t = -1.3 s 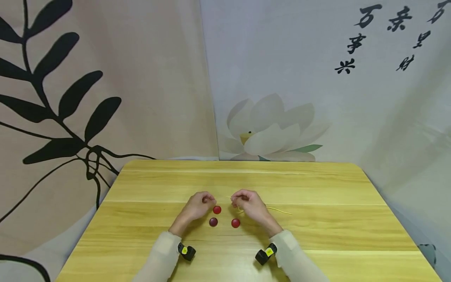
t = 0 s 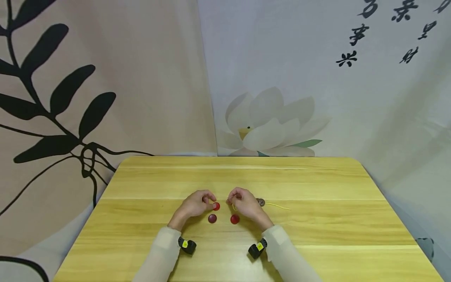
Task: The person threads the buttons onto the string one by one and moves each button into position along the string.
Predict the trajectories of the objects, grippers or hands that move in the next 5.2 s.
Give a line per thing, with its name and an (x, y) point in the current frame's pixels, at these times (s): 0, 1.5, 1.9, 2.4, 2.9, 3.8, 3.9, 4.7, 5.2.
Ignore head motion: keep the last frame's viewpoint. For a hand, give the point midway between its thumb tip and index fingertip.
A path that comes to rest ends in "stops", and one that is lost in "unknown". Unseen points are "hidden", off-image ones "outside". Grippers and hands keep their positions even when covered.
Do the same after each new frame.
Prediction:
bright red button: (216, 206) (217, 203) (218, 203) (219, 196) (222, 190) (229, 189) (229, 189) (232, 189) (234, 190)
left hand: (212, 203) (211, 203) (211, 203) (212, 197) (215, 191) (222, 191) (222, 191) (225, 191) (227, 191)
right hand: (226, 199) (225, 200) (226, 197) (231, 192) stops

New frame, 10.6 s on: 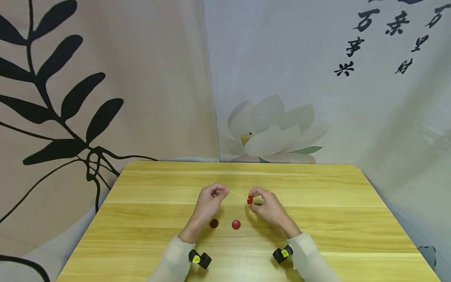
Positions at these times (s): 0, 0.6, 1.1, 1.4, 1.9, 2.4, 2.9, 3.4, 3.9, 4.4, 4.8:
left hand: (224, 191) (224, 192) (224, 192) (224, 193) (224, 193) (224, 193) (227, 194) (227, 196) (225, 196) (222, 201) (212, 211)
right hand: (245, 202) (247, 204) (247, 206) (248, 207) (247, 208) (246, 205) (236, 199) (230, 200) (231, 199) (227, 201) (223, 208)

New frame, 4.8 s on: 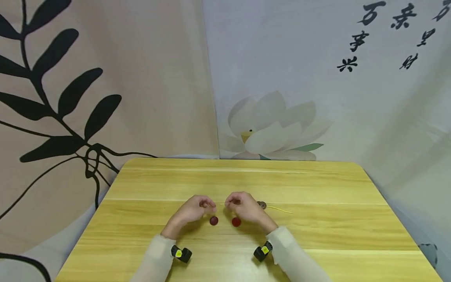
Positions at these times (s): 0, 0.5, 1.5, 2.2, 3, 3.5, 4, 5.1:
dark maroon button: (214, 221) (214, 221) (215, 220) (217, 218) (215, 211) (215, 205) (217, 198) (224, 194)
left hand: (212, 208) (213, 216) (212, 218) (211, 219) (209, 211) (208, 206) (209, 199) (216, 197)
right hand: (223, 205) (221, 206) (222, 205) (222, 205) (223, 203) (226, 199) (229, 196) (230, 196)

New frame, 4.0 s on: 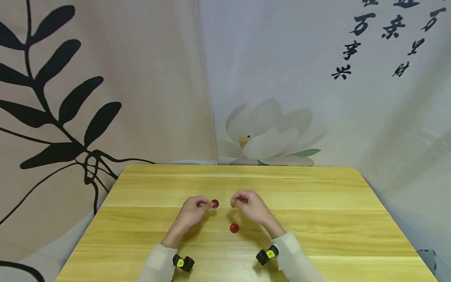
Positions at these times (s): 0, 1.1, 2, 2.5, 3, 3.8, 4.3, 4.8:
dark maroon button: (215, 204) (222, 200) (225, 199) (226, 200) (227, 200) (229, 200) stops
left hand: (207, 205) (214, 203) (217, 202) (219, 202) stops

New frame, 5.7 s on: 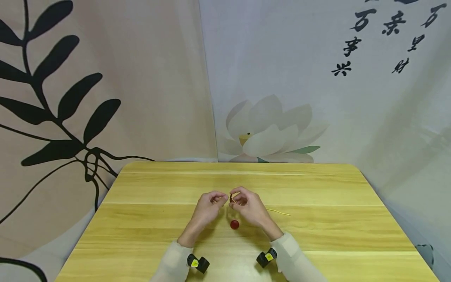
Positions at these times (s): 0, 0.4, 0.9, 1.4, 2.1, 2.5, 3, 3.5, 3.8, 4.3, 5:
dark maroon button: (231, 198) (231, 198) (231, 198) (232, 198) (235, 197) (236, 198) (239, 198) (239, 198) (240, 199) (242, 204) (245, 206)
right hand: (226, 199) (226, 200) (226, 199) (226, 199) (230, 199) (231, 199) (233, 199) (234, 199) (236, 201) (238, 205) (240, 207)

